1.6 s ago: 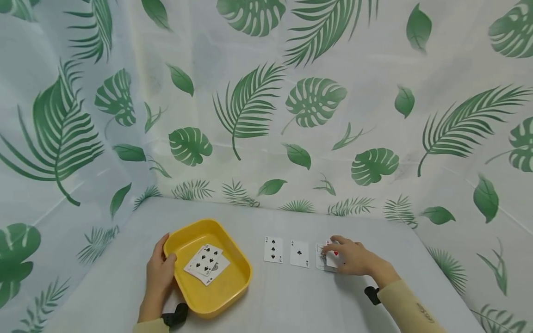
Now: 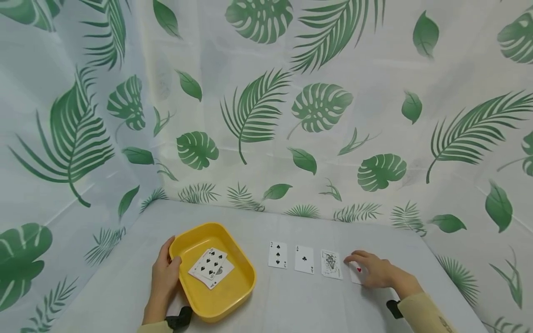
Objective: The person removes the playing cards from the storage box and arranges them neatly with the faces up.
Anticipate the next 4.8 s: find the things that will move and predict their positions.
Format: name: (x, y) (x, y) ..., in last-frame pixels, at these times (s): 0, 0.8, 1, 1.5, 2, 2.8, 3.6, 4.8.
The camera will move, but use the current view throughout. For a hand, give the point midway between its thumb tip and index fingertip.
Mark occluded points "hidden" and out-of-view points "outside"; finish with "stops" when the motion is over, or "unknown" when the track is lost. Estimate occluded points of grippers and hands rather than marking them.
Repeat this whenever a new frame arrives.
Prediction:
six of spades card: (210, 265) (210, 265) (210, 265) (210, 265) (210, 265) (210, 265) (208, 265) (230, 249)
right hand: (362, 272) (340, 243) (321, 235) (270, 223) (228, 240) (211, 254) (214, 264) (233, 252)

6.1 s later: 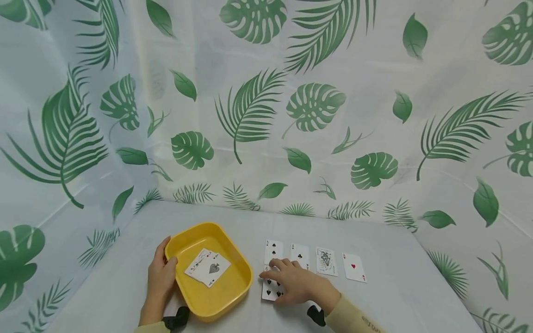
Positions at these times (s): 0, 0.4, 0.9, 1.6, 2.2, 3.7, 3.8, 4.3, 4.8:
right hand: (275, 289) (273, 296) (274, 297) (275, 274) (261, 244) (209, 261) (210, 263) (211, 268) (210, 264)

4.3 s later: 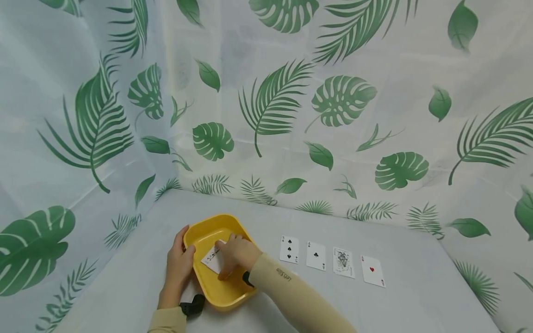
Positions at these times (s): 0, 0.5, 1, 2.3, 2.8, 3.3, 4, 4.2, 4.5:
ace of spades card: (225, 263) (222, 259) (220, 250) (317, 280) (323, 292) (327, 294) (330, 299) stops
right hand: (227, 260) (227, 256) (223, 254) (313, 284) (318, 297) (320, 298) (321, 286) (319, 275) (308, 256)

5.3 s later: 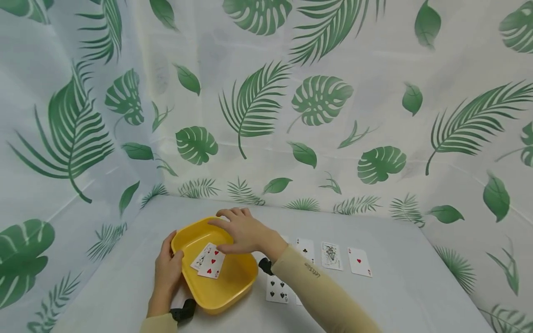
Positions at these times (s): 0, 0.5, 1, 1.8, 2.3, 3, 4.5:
three of hearts card: (213, 262) (213, 262) (212, 267) (213, 261) (233, 249) (291, 269) (335, 296)
right hand: (223, 234) (203, 248) (210, 263) (213, 257) (232, 249) (290, 272) (334, 300)

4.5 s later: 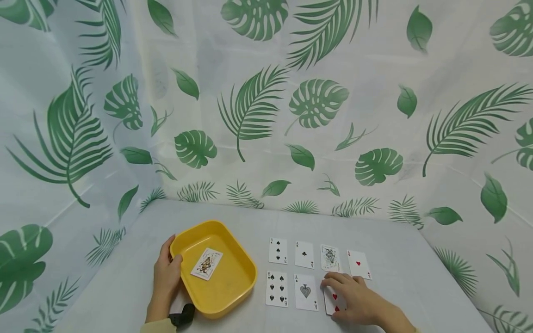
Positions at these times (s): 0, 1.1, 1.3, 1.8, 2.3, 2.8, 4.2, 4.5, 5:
right hand: (333, 301) (321, 267) (315, 258) (294, 245) (264, 234) (236, 230) (203, 260) (207, 264) (210, 264)

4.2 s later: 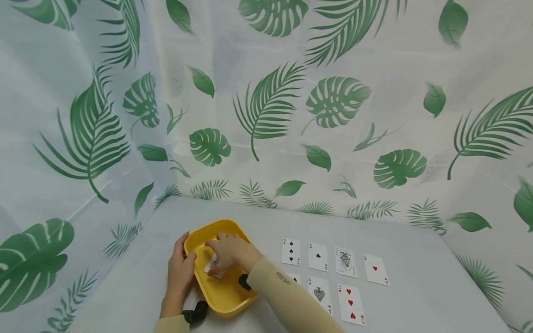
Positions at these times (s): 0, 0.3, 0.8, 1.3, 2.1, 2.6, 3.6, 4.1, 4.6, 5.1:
colored joker card: (215, 264) (215, 264) (218, 264) (218, 264) (217, 268) (218, 258) (274, 256) (308, 269) (337, 287) (357, 299)
right hand: (216, 259) (220, 263) (223, 263) (225, 260) (225, 267) (223, 259) (279, 263) (313, 276) (341, 291) (360, 304)

